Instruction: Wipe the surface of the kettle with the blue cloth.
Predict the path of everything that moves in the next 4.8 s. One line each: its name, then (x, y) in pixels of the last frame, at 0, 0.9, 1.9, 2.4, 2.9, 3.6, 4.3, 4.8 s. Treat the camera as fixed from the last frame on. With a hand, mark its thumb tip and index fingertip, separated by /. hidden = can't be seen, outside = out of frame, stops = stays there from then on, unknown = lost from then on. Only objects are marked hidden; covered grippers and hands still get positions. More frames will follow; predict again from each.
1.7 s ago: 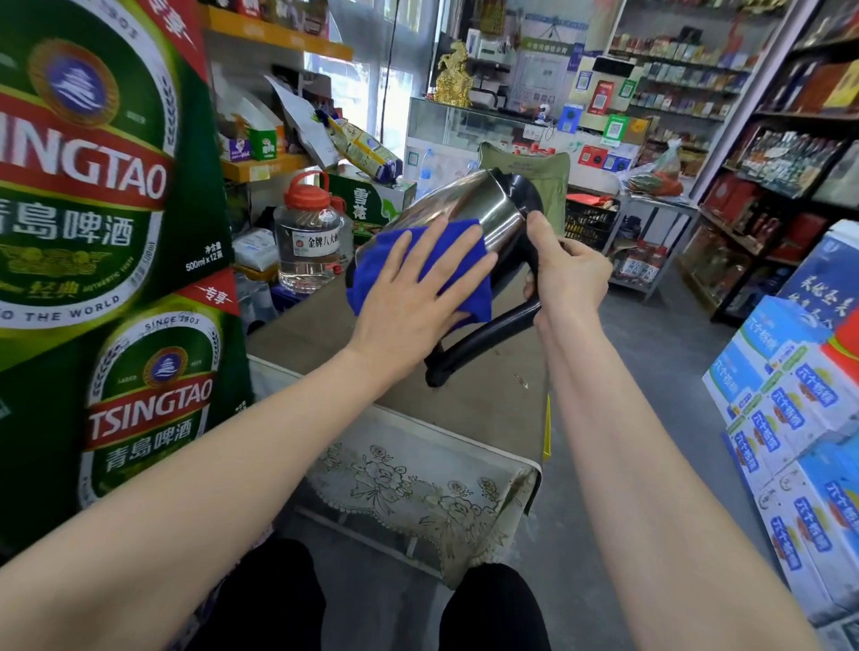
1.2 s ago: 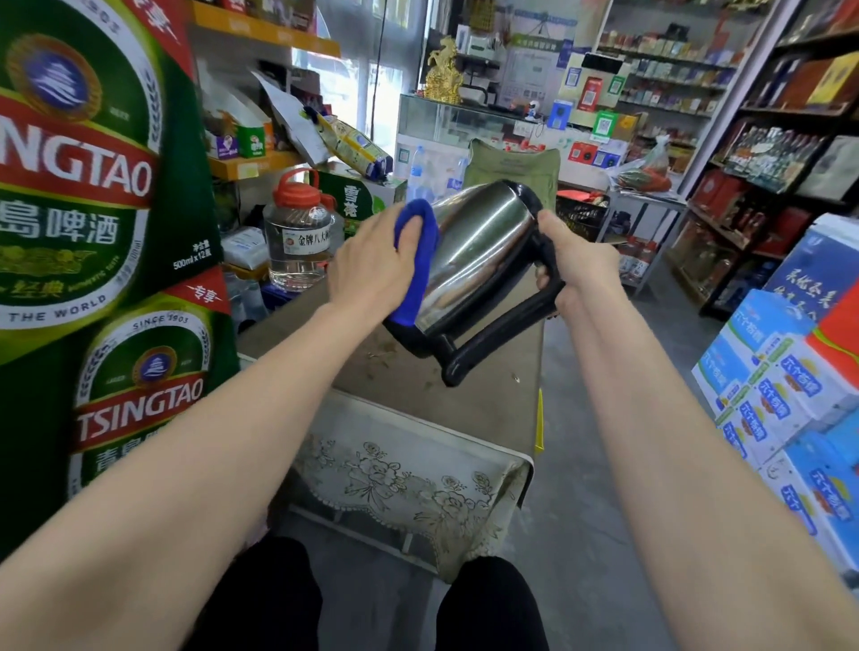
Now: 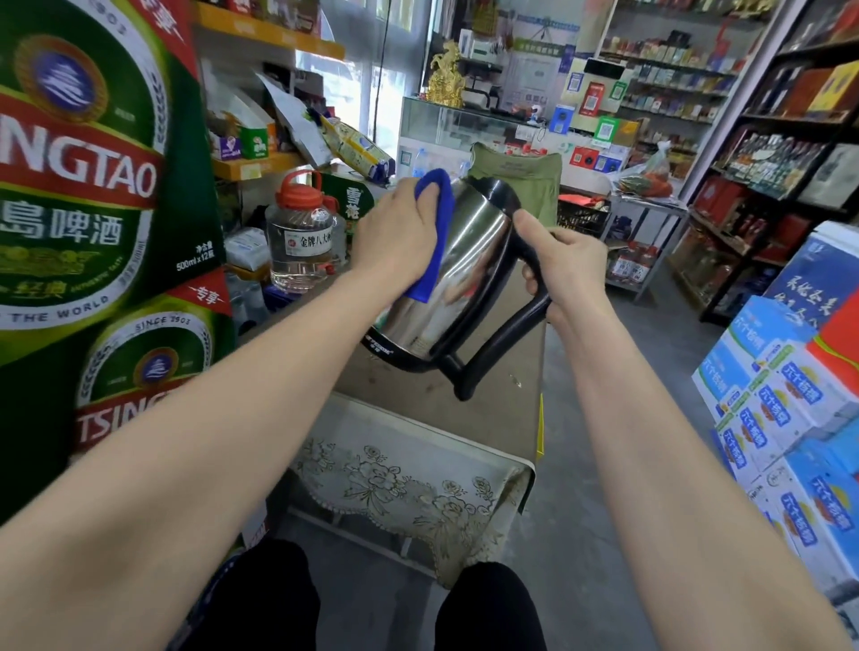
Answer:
stainless steel kettle with black handle: (450, 279) (445, 324) (465, 325) (469, 328) (461, 249) (439, 243) (447, 294) (439, 296)
blue cloth: (431, 235) (390, 321) (569, 287) (509, 263) (519, 164) (459, 250) (464, 194) (449, 224)
left hand: (425, 180)/(421, 195) (386, 300)/(386, 277) (496, 293)/(461, 271) (458, 259)/(444, 270) (390, 158)/(401, 184) (295, 160)/(338, 215) (310, 191)/(352, 230) (320, 181)/(362, 218)
right hand: (513, 212)/(516, 244) (459, 266)/(485, 264) (615, 235)/(606, 266) (521, 225)/(532, 226) (512, 159)/(541, 135) (426, 255)/(396, 222) (467, 208)/(449, 169) (445, 240)/(472, 206)

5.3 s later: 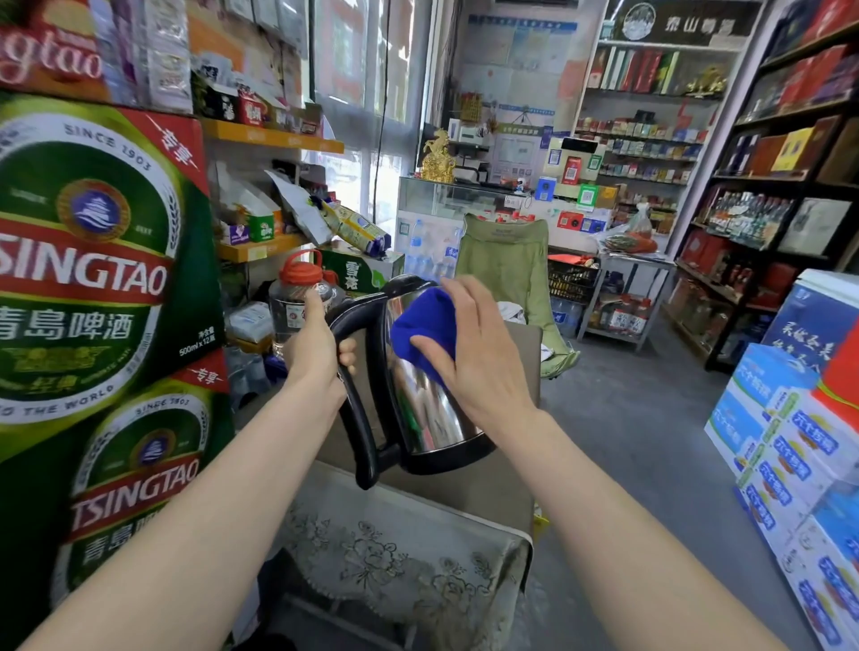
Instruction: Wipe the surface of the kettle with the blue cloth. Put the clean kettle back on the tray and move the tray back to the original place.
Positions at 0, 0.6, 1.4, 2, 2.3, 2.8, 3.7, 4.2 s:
stainless steel kettle with black handle: (416, 378) (408, 374) (394, 343) (388, 329) (398, 337) (392, 325) (408, 343) (430, 303)
blue cloth: (424, 329) (442, 343) (445, 376) (452, 312) (462, 304) (423, 347) (472, 400) (449, 414)
left hand: (310, 285)/(345, 313) (314, 283)/(348, 310) (284, 299)/(325, 320) (271, 303)/(293, 323) (295, 293)/(318, 312) (286, 291)/(326, 305) (309, 297)/(336, 318) (363, 254)/(378, 278)
right hand: (421, 329)/(445, 285) (389, 371)/(384, 332) (397, 400)/(390, 371) (460, 255)/(449, 278) (449, 267)/(445, 261) (389, 369)/(385, 331) (493, 368)/(488, 366) (476, 355)/(471, 353)

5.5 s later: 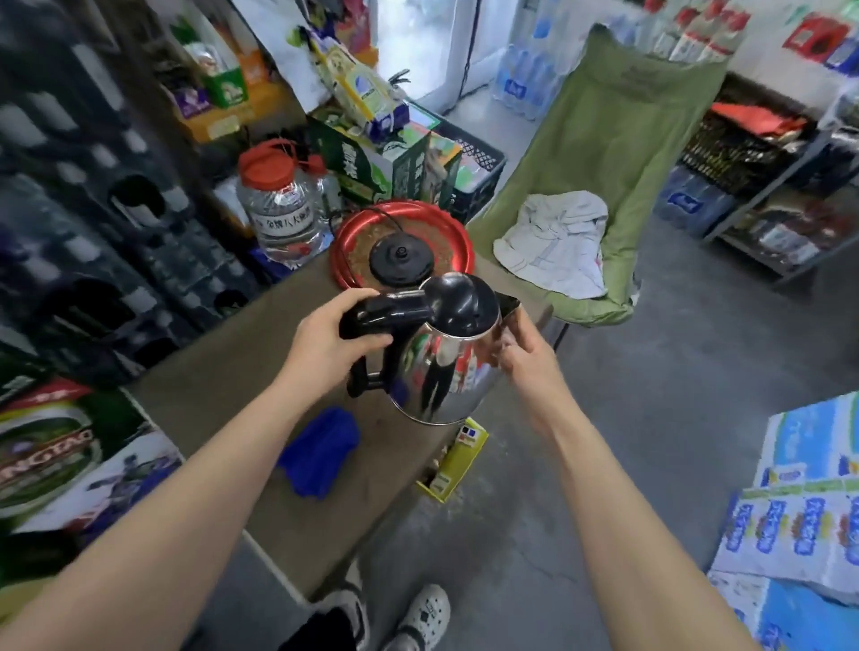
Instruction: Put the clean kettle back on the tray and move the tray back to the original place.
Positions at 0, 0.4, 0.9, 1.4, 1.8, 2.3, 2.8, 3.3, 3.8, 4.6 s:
stainless steel kettle with black handle: (443, 346) (415, 270) (415, 210) (407, 217) (402, 220) (398, 218) (392, 221) (392, 221) (392, 221) (411, 294)
round red tray: (403, 251) (403, 251) (403, 251) (403, 251) (403, 251) (403, 251) (403, 251) (403, 251) (411, 266) (447, 343)
black kettle base with cord: (400, 258) (400, 258) (400, 258) (400, 258) (400, 258) (400, 258) (400, 258) (400, 258) (400, 258) (458, 350)
left hand: (389, 339)/(385, 301) (374, 275)/(362, 237) (401, 229)/(383, 198) (401, 231)/(380, 207) (388, 237)/(374, 221) (379, 243)/(365, 218) (392, 275)/(352, 265) (385, 274)/(353, 264) (382, 302)/(361, 305) (388, 416)/(362, 407)
right hand: (502, 352)/(488, 301) (472, 266)/(453, 223) (455, 194)/(428, 171) (449, 206)/(415, 185) (439, 203)/(408, 182) (439, 206)/(413, 182) (449, 242)/(423, 233) (432, 258)/(419, 238) (439, 219)/(433, 212) (474, 268)/(463, 253)

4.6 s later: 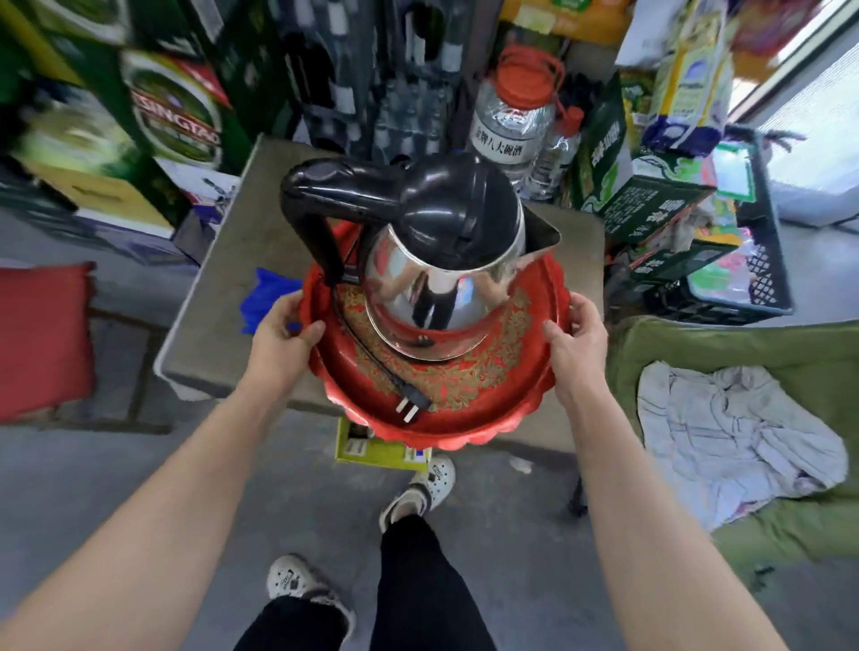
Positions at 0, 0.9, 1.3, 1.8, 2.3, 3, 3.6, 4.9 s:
stainless steel kettle with black handle: (436, 255) outside outside outside hidden hidden outside outside
round red tray: (434, 342) outside outside outside outside outside outside outside
black kettle base with cord: (424, 354) outside outside outside outside outside outside outside
left hand: (317, 327)/(311, 297) outside outside outside outside unknown
right hand: (548, 321)/(556, 296) outside outside outside outside outside outside outside

